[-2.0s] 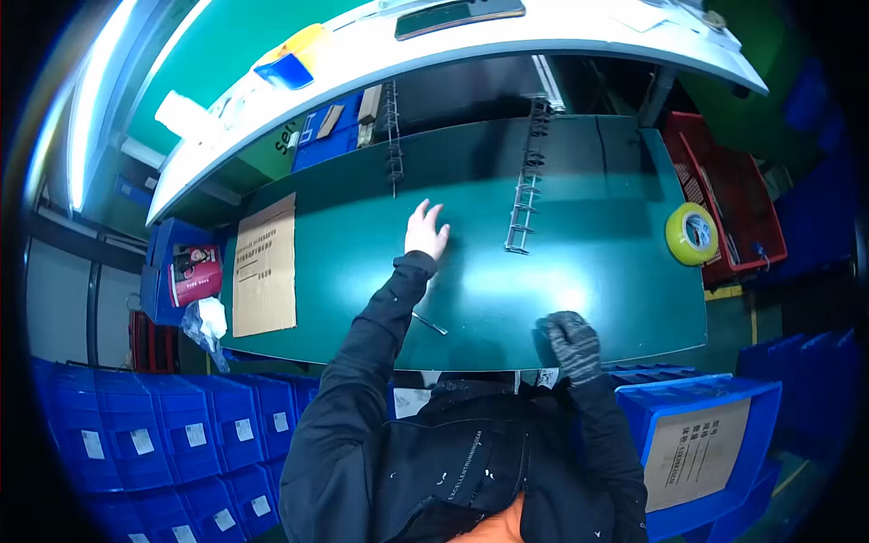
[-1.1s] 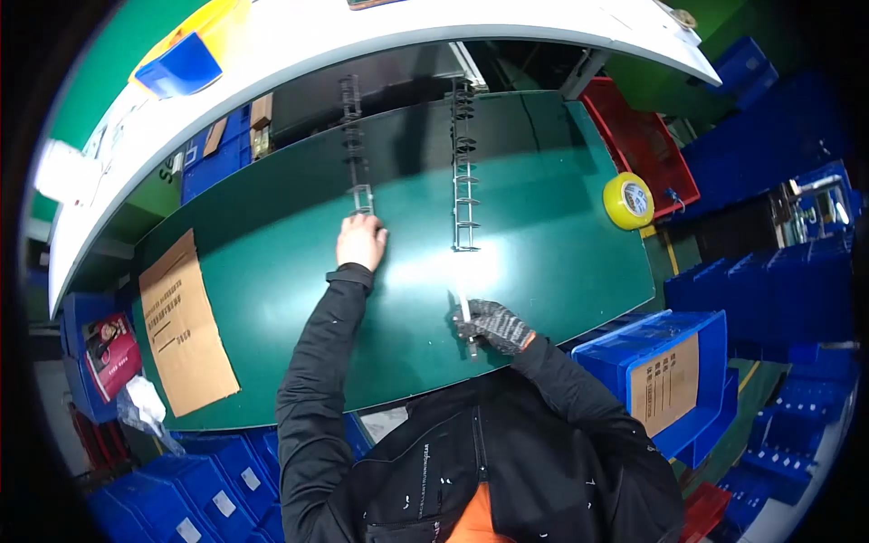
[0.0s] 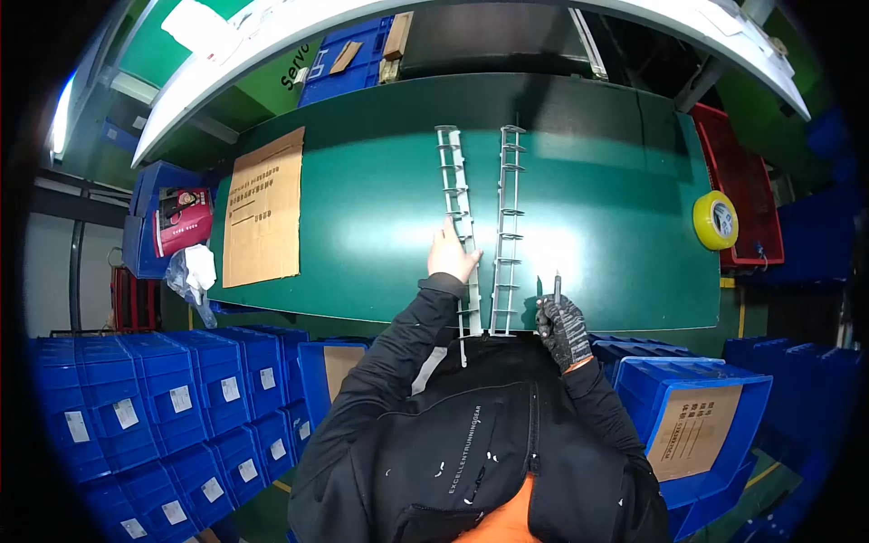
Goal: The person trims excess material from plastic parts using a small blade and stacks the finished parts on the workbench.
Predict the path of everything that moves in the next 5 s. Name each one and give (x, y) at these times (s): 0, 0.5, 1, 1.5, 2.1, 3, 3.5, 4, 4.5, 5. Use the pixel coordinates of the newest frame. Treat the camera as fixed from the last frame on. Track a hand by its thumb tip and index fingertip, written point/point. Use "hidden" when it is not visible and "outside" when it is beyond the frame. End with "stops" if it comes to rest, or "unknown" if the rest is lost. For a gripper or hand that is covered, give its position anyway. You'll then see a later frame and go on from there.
gray plastic louver strip: (459, 224) (488, 257) (475, 299) (480, 300) (494, 293) (482, 292) (522, 286) (517, 286) (500, 277) (498, 272)
small trimming knife: (557, 292) (552, 217) (539, 229) (527, 271) (543, 274) (548, 283) (625, 212) (583, 242) (549, 265) (531, 265)
left hand: (477, 252)/(446, 220) (456, 327)/(452, 280) (475, 311)/(492, 296) (467, 318)/(481, 301) (478, 315)/(491, 302) (469, 300)/(491, 297) (469, 328)/(486, 313) (469, 325)/(491, 303) (472, 305)/(482, 308) (488, 310)/(494, 297)
right hand: (547, 301)/(541, 302) (529, 228)/(523, 230) (518, 247)/(513, 243) (535, 283)/(534, 276) (551, 286)/(545, 285) (547, 290)/(543, 286) (622, 213)/(583, 209) (560, 264)/(553, 262) (555, 273)/(544, 284) (542, 275)/(543, 275)

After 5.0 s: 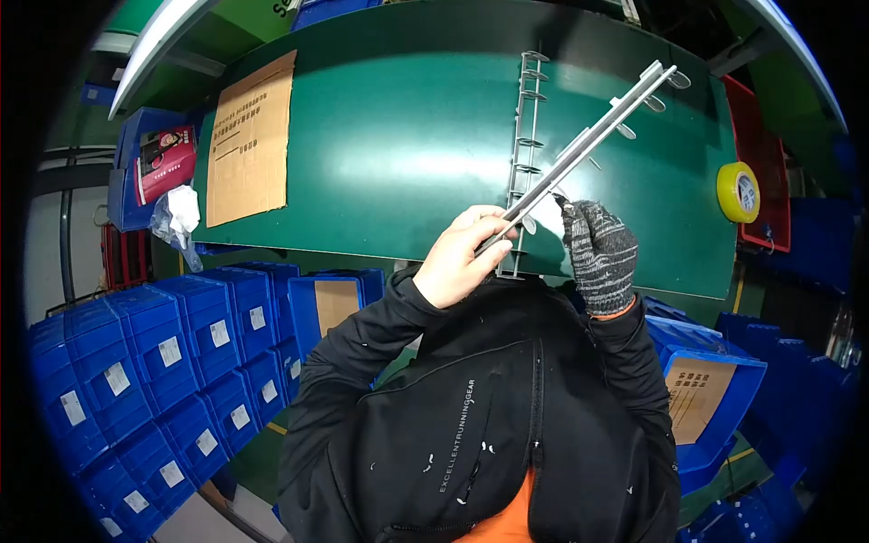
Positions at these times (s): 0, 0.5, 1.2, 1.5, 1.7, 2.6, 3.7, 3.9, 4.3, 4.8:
gray plastic louver strip: (523, 206) (529, 201) (600, 138) (562, 134) (565, 126) (554, 147) (481, 125) stops
gray plastic louver strip: (524, 156) (524, 156) (524, 156) (524, 156) (524, 156) (524, 156) (522, 147) (540, 158) (480, 170) (425, 249)
small trimming knife: (562, 202) (538, 220) (647, 150) (526, 210) (532, 215) (575, 147) (509, 154) (524, 154) (508, 235) (504, 202)
left hand: (505, 250)/(512, 236) (506, 242)/(513, 224) (491, 225)/(504, 218) (491, 210)/(503, 220) (498, 212)/(506, 219) (489, 207)/(503, 198) (434, 187)/(436, 178) (418, 147)/(423, 145) (378, 73)/(397, 62) (464, 163)/(462, 171)
right hand: (572, 216)/(571, 216) (552, 233)/(552, 228) (618, 164)/(609, 161) (533, 224)/(537, 214) (539, 227)/(532, 229) (573, 169)/(563, 156) (503, 173)/(525, 157) (528, 168)/(537, 154) (521, 242)/(523, 229) (511, 222)/(508, 219)

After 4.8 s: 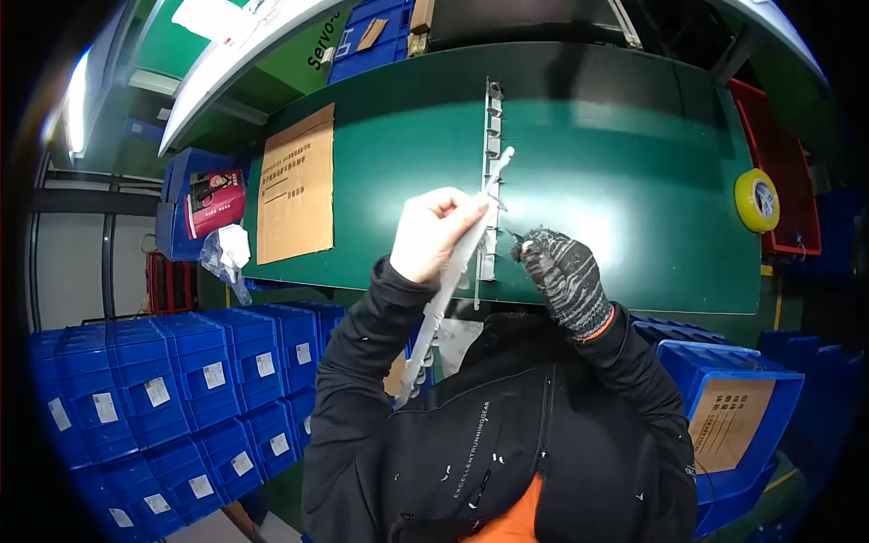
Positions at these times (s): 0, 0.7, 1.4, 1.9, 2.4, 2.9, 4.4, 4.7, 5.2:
gray plastic louver strip: (448, 278) (463, 298) (474, 294) (473, 306) (339, 263) (427, 240) (492, 245) (492, 248) (486, 254)
small trimming knife: (517, 238) (515, 255) (518, 258) (571, 232) (616, 212) (595, 206) (566, 223) (527, 258) (562, 230)
left hand: (480, 206)/(480, 213) (502, 232)/(511, 245) (504, 234)/(514, 246) (506, 239)/(511, 241) (232, 184)/(265, 171) (262, 265)/(282, 283) (491, 217)/(522, 228) (489, 216)/(519, 227) (486, 210)/(511, 227)
right hand: (523, 254)/(523, 252) (527, 268)/(531, 263) (522, 273)/(519, 259) (549, 249)/(545, 259) (576, 229)/(579, 224) (565, 209)/(557, 210) (569, 239)/(574, 238) (534, 262)/(542, 257) (569, 240)/(563, 242)

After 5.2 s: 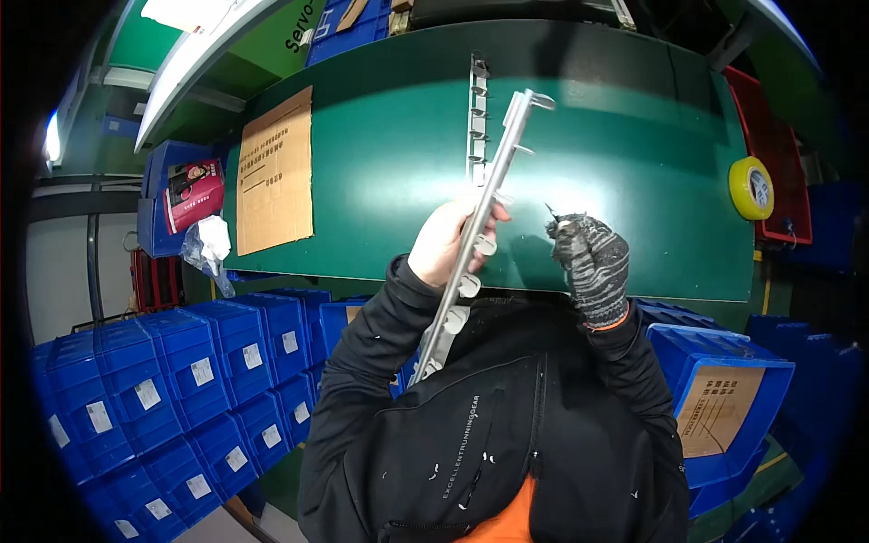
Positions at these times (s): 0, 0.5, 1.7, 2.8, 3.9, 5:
gray plastic louver strip: (477, 143) (477, 143) (477, 143) (477, 143) (622, 177) (571, 172)
gray plastic louver strip: (471, 244) (498, 238) (583, 169) (614, 156) (410, 167) (514, 173)
small trimming knife: (554, 217) (550, 196) (705, 166) (573, 250) (623, 210) (589, 194)
left hand: (471, 195)/(498, 213) (505, 215)/(500, 229) (486, 248)/(490, 264) (555, 237)/(546, 240) (414, 218)/(413, 209) (508, 198)/(507, 178)
right hand: (562, 228)/(555, 230) (561, 212)/(560, 216) (695, 173)/(683, 158) (579, 259)/(562, 276) (624, 224)/(630, 208) (577, 211)/(576, 211)

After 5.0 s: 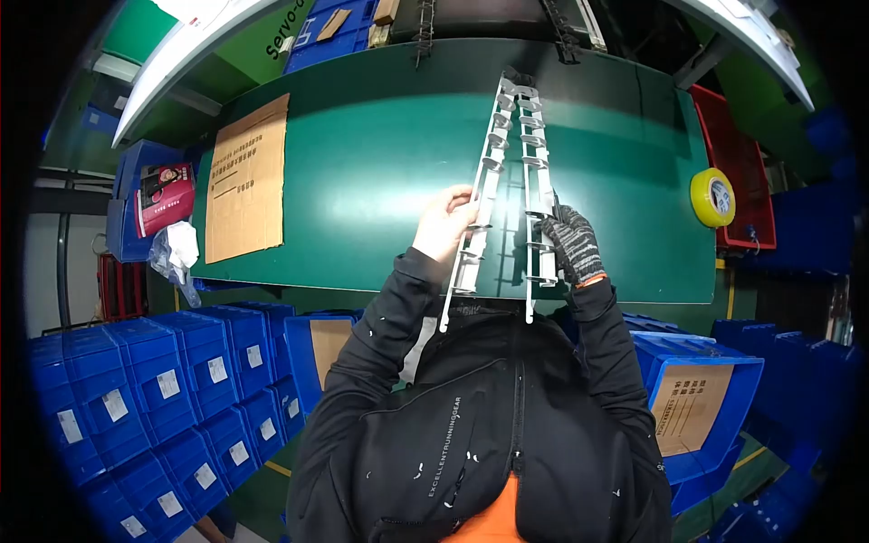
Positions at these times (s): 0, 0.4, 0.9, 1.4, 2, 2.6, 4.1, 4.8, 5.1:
gray plastic louver strip: (538, 183) (532, 209) (544, 201) (521, 177) (605, 169) (689, 188) stops
gray plastic louver strip: (485, 183) (502, 209) (508, 204) (515, 184) (599, 172) (684, 189) stops
small trimming knife: (555, 204) (556, 234) (574, 219) hidden hidden hidden (549, 235) (547, 278) (562, 270)
gray plastic louver strip: (425, 27) (425, 27) (425, 27) (425, 27) (425, 27) (425, 27) (445, 18) (516, 202) (479, 189)
gray plastic louver strip: (561, 30) (561, 30) (561, 30) (561, 30) (561, 30) (561, 30) (481, 50) (495, 190) (495, 190)
left hand: (479, 206)/(478, 188) (494, 224)/(497, 218) (498, 220)/(500, 214) (513, 216)/(507, 210) (611, 174)/(593, 165) (696, 187)/(677, 174) (440, 112)/(436, 106) (466, 219)/(445, 179) (444, 192)/(441, 187)
right hand: (543, 220)/(542, 220) (542, 253)/(533, 245) (558, 240)/(555, 233) (528, 243)/(545, 225) (577, 292)/(583, 272) (605, 278)/(601, 279) (544, 244)/(546, 244) (544, 284)/(533, 290) (558, 274)/(547, 276)

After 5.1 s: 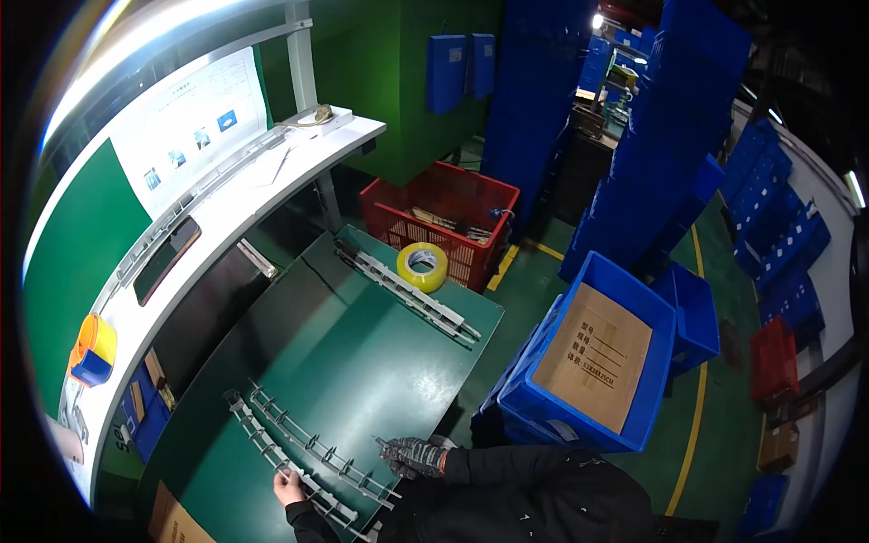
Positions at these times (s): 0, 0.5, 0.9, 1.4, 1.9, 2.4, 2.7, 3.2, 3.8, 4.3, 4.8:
small trimming knife: (384, 445) (304, 403) (305, 439) (321, 455) (339, 473) (329, 466) hidden hidden hidden hidden (329, 464)
gray plastic louver strip: (288, 466) (317, 469) (326, 494) (330, 494) (327, 493) (330, 494) (345, 495) (340, 479) (348, 476) (333, 483) (328, 479)
left hand: (293, 473)/(289, 472) (343, 522)/(334, 510) (319, 509)/(320, 487) (331, 512)/(334, 499) (327, 506)/(331, 494) (325, 508)/(331, 493) (335, 504)/(354, 489) (333, 522)/(336, 502) (340, 519)/(351, 501) (325, 508)/(333, 505) (341, 499)/(334, 500)
right hand: (384, 451)/(383, 457) (301, 424)/(303, 429) (307, 459)/(307, 462) (332, 456)/(331, 456) (347, 476)/(344, 470) (339, 469)/(342, 460) (328, 452)/(322, 463) (331, 429)/(335, 441) (340, 454)/(339, 458) (353, 425)/(353, 435) (338, 467)/(339, 465)

